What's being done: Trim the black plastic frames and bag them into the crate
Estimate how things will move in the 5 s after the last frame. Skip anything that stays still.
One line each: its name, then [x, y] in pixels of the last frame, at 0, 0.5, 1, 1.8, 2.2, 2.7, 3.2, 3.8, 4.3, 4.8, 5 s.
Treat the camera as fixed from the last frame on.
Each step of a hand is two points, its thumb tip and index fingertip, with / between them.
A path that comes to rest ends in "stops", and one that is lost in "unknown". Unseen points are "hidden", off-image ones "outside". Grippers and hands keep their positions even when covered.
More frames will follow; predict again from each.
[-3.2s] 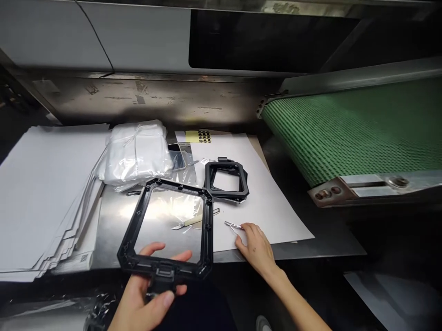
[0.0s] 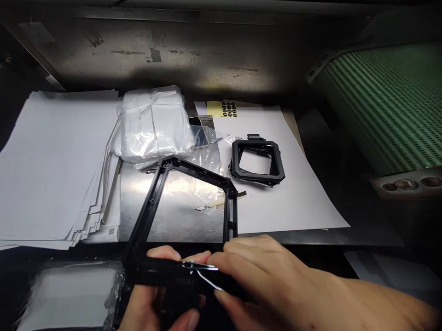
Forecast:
metal nail clipper: [203, 272] [225, 248] [201, 256] [258, 195] stops
cream-handled craft knife: [220, 201] [220, 201] [220, 201] [213, 199] [185, 209] [176, 206] [173, 207] [182, 209] [178, 211] [171, 222] [187, 213]
right hand: [220, 289]/[202, 269] [240, 267]/[227, 261] [228, 262]/[212, 249] [223, 201]/[218, 198] [205, 210]/[187, 203] [192, 206]/[175, 199] [188, 206]/[173, 202] [189, 211]/[186, 215] [178, 212]/[180, 220] [172, 219]/[169, 224] [189, 212]/[185, 209]

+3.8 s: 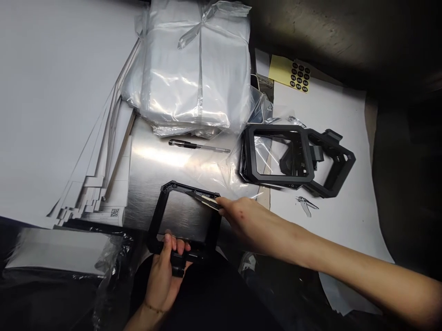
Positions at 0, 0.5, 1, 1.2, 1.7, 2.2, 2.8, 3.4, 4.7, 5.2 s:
cream-handled craft knife: [209, 202] [204, 205] [193, 216] [213, 208] [258, 211] stops
right hand: [230, 215]/[223, 218] [212, 212]/[214, 223] [204, 221]/[196, 223] [229, 216]/[219, 207] [203, 200]/[199, 200] [182, 190]/[182, 196] [209, 256]/[216, 265] [175, 212]/[177, 217] [209, 84]/[213, 92] [202, 192]/[214, 182]

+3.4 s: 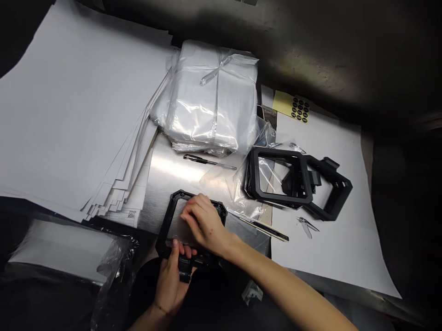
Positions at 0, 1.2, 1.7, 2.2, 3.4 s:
black plastic frame: [191, 232] hidden hidden [170, 271] outside
clear plastic bag: [235, 187] [235, 187] [254, 188] [268, 184] [204, 291]
right hand: [189, 218]/[189, 223] [226, 115]/[228, 120] [212, 203]/[223, 194] [276, 164]/[264, 174] outside/[228, 315]

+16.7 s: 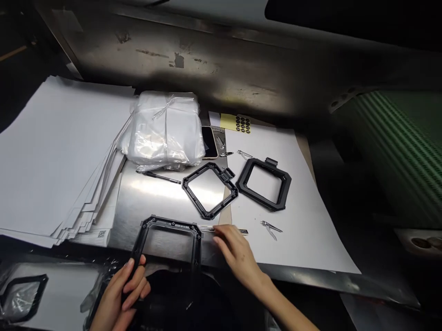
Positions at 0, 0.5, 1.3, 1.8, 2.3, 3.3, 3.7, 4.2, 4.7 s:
cream-handled craft knife: [224, 231] [174, 226] [168, 225] [166, 226] [174, 226] [175, 217] [172, 233] [174, 234] [164, 238]
right hand: [215, 239]/[211, 233] [197, 233]/[182, 221] [194, 229]/[175, 219] [190, 233]/[172, 223] [199, 237]/[184, 229] [182, 225]/[176, 217] [194, 245]/[174, 229] [198, 248]/[176, 232] [184, 242]/[168, 232]

